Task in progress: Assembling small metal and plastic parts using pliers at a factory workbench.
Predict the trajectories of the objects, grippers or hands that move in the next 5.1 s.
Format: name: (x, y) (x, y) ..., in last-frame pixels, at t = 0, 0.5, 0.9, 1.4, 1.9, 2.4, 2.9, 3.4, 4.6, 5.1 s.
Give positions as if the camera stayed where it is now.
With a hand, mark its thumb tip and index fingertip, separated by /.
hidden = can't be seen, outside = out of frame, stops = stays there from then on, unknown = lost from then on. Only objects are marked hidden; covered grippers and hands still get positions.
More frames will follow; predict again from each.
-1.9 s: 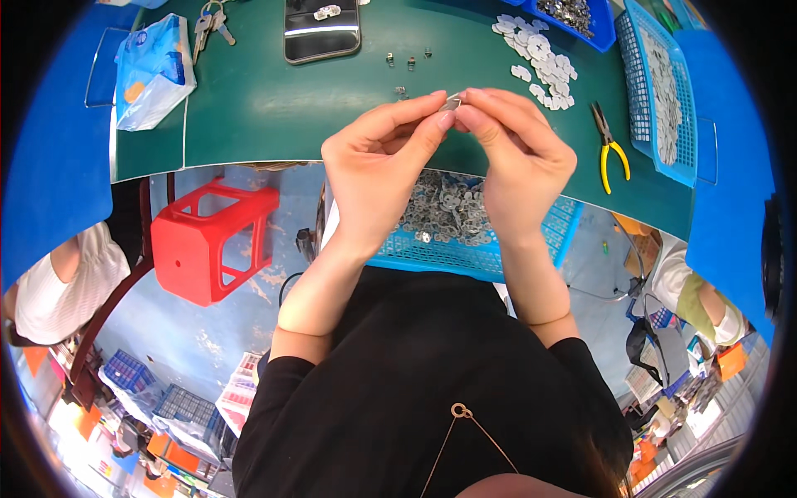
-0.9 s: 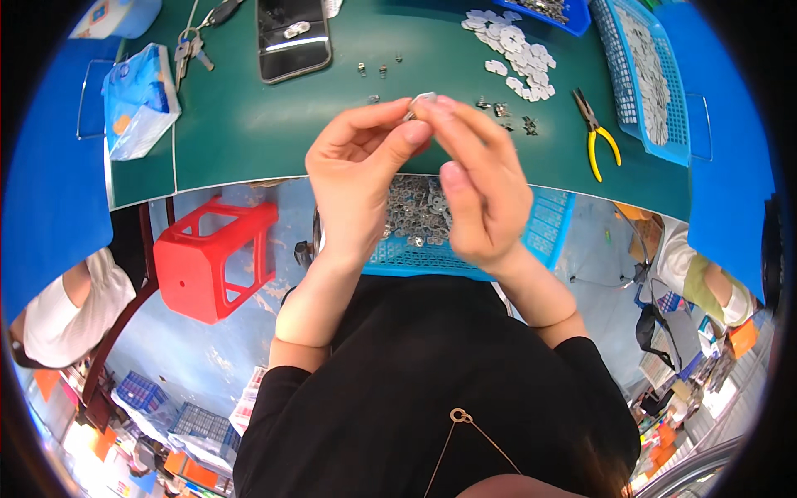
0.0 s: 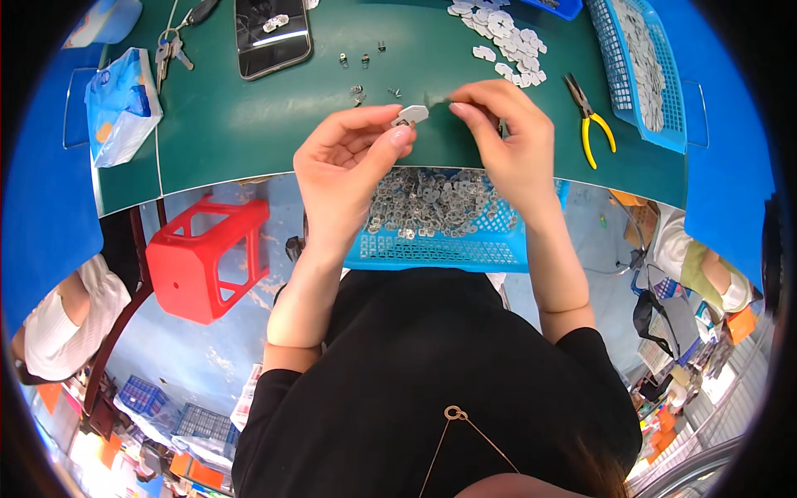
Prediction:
yellow-handled pliers: (589, 116) (589, 116) (589, 116) (589, 116) (589, 116) (601, 118) (536, 191) (537, 197) (547, 195) (546, 196)
small white plastic plate: (412, 115) (434, 107) (445, 106) (449, 107) (447, 124) (439, 147) (450, 177) (453, 183) (451, 173) (451, 176)
small metal clip: (402, 123) (427, 118) (437, 119) (441, 120) hidden hidden hidden hidden hidden hidden
small metal clip: (443, 101) (455, 104) (456, 104) (452, 113) (453, 131) (448, 155) hidden hidden hidden hidden
left hand: (403, 134)/(393, 105) (431, 132)/(420, 102) (443, 133)/(429, 101) (445, 134)/(432, 106) (437, 138)/(427, 120) (429, 164)/(423, 148) (433, 186)/(433, 178) (436, 192)/(437, 179) (436, 194)/(438, 170) (439, 188)/(409, 124)
right hand: (462, 109)/(457, 96) (467, 106)/(467, 90) (465, 107)/(472, 95) (458, 114)/(465, 104) (483, 136)/(486, 118) (592, 123)/(601, 111) (550, 193)/(547, 163) (561, 198)/(551, 174) (559, 189)/(553, 163) (552, 198)/(554, 169)

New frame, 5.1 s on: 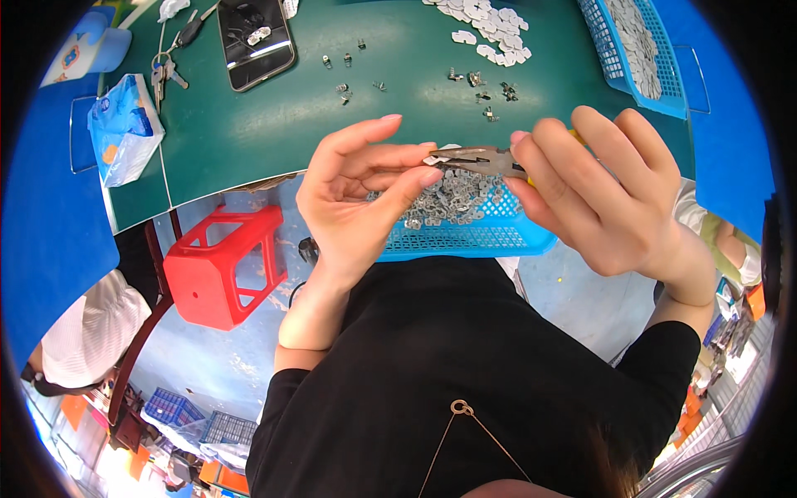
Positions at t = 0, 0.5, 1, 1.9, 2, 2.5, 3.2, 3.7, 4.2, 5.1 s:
yellow-handled pliers: (518, 163) (522, 167) (526, 175) (577, 86) stops
small white plastic plate: hidden hidden hidden hidden hidden hidden hidden (284, 88) (322, 117) (353, 93)
pile of white plastic plates: (492, 25) (492, 25) (492, 25) (492, 25) (492, 25) (484, 23) (424, 10) stops
left hand: (425, 173)/(387, 115) (434, 179)/(425, 163) (438, 178)/(428, 166) (434, 23)/(449, 2) (443, 9)/outside (455, 28)/outside outside (286, 99)/(277, 77) (317, 130)/(308, 108) (342, 118)/(339, 99)
right hand: (539, 170)/(532, 138) (540, 178)/(538, 144) (546, 180)/(544, 151) (576, 94)/(585, 75) (573, 93)/(581, 74) (503, 36)/outside (411, 57)/(401, 32) (365, 103)/(352, 96) (381, 108)/(374, 100) (370, 111)/(363, 92)

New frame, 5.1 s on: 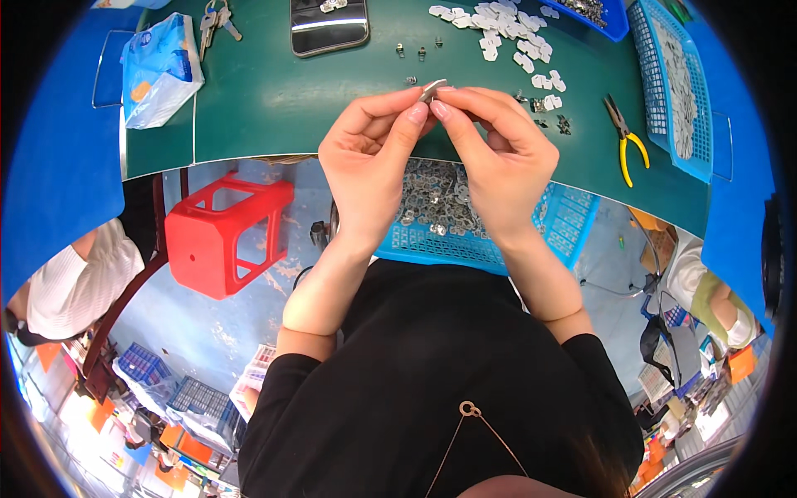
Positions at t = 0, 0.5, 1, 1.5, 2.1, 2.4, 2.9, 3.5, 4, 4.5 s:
yellow-handled pliers: (625, 134) (625, 134) (625, 134) (625, 134) (625, 134) (625, 134) (625, 134) (626, 173) (590, 184) (594, 189)
small white plastic plate: (432, 90) (441, 96) (446, 108) (467, 111) (476, 113) (473, 111) (472, 118) (481, 138) (491, 164) (501, 169)
small metal clip: hidden hidden (519, 96) (479, 101) (486, 111) (479, 115) (479, 127) (491, 147) hidden hidden
left hand: (417, 111)/(416, 91) (414, 121)/(414, 96) (428, 120)/(424, 102) (462, 137)/(449, 115) (472, 141)/(458, 118) (471, 135)/(455, 118) (461, 129)/(444, 123) (472, 158)/(457, 151) (482, 176)/(470, 178) (483, 182)/(478, 182)
right hand: (445, 112)/(444, 91) (442, 130)/(430, 96) (530, 103)/(529, 80) (491, 112)/(494, 96) (493, 125)/(502, 108) (486, 126)/(495, 109) (588, 139)/(597, 122) (622, 175)/(634, 140) (602, 191)/(600, 154) (605, 198)/(607, 162)

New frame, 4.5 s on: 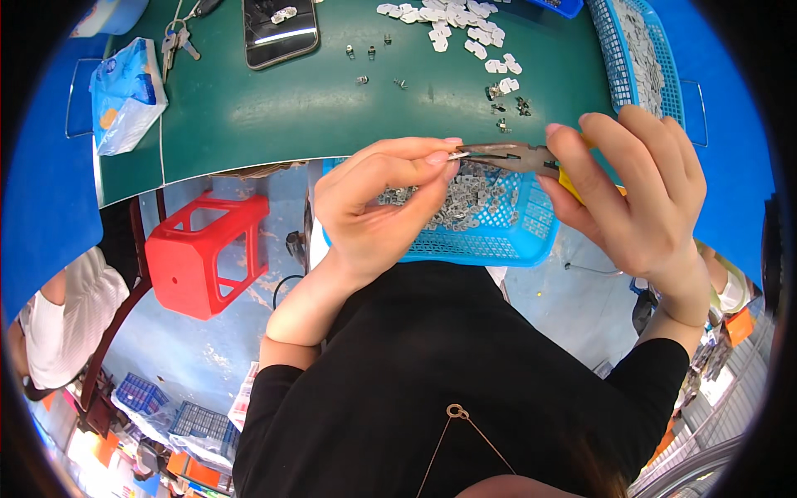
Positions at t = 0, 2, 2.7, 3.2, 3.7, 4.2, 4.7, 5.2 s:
yellow-handled pliers: (554, 163) (541, 177) (544, 174) (547, 180) (557, 175) (592, 114) (582, 101) (582, 101)
small white plastic plate: hidden hidden hidden hidden hidden (391, 8) (376, 42) (359, 85)
left hand: (440, 171)/(433, 171) (435, 177)/(435, 158) (435, 167)/(439, 150) (435, 170)/(441, 156) (428, 173)/(422, 157) (428, 97)/(424, 80) (386, 12)/outside (350, 93)/(340, 79)
right hand: (568, 172)/(563, 133) (567, 183)/(565, 147) (563, 184)/(565, 147) (564, 186)/(572, 156) (574, 191)/(574, 150) (587, 122)/(595, 105) (548, 108)/(554, 86) (410, 86)/(406, 77)

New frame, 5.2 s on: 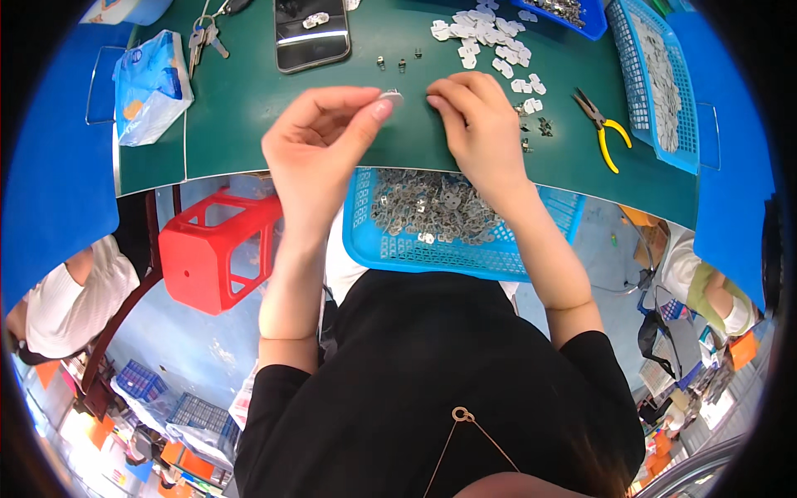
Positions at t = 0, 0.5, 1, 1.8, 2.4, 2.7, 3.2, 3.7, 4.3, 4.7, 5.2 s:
small white plastic plate: (390, 97) (420, 107) (433, 111) (451, 99) (438, 112) (444, 121) (455, 128) (479, 140) (478, 138) (474, 147) (465, 150)
small metal clip: (437, 100) (440, 101) (437, 111) (441, 116) (430, 123) (436, 129) (446, 135) (471, 148) hidden hidden hidden
small metal clip: (526, 146) (526, 146) (526, 146) (526, 146) (526, 146) (526, 146) (508, 168) (490, 158) (477, 149) (475, 152) (468, 160)
left hand: (381, 104)/(371, 90) (409, 122)/(402, 97) (432, 132)/(423, 98) (430, 133)/(433, 100) (424, 133)/(418, 102) (434, 138)/(427, 111) (447, 148)/(439, 119) (467, 162)/(462, 133) (468, 162)/(465, 140) (461, 161)/(453, 142) (450, 162)/(447, 145)
right hand: (437, 100)/(434, 91) (450, 111)/(445, 88) (444, 122)/(442, 96) (444, 127)/(451, 107) (477, 177)/(453, 126) (536, 163)/(540, 146) (506, 185)/(512, 167) (499, 169)/(506, 146) (488, 148)/(491, 129) (485, 164)/(490, 143) (599, 137)/(613, 119)

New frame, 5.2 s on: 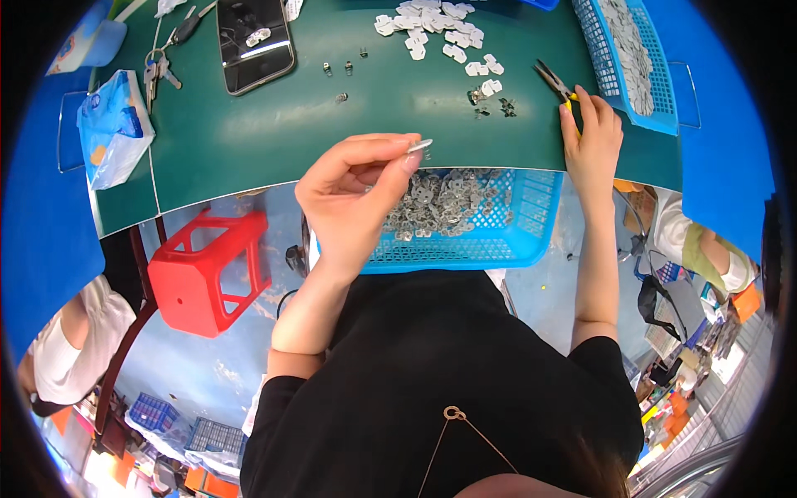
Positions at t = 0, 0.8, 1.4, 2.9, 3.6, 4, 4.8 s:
yellow-handled pliers: (569, 97) (518, 165) (520, 167) (533, 180) (524, 185) (518, 192) (555, 122)
small white plastic plate: (420, 146) (430, 158) (436, 162) (427, 169) (429, 179) (428, 180) hidden
left hand: (407, 161)/(400, 144) (415, 177)/(417, 162) (416, 180)/(421, 164) (419, 183)/(411, 156) (424, 197)/(414, 175) (418, 195)/(415, 180) (429, 200)/(422, 173)
right hand: (568, 109)/(581, 89) (534, 173)/(528, 144) (535, 175)/(529, 144) (544, 192)/(540, 156) (547, 195)/(534, 161) (542, 199)/(535, 161) (554, 141)/(553, 108)

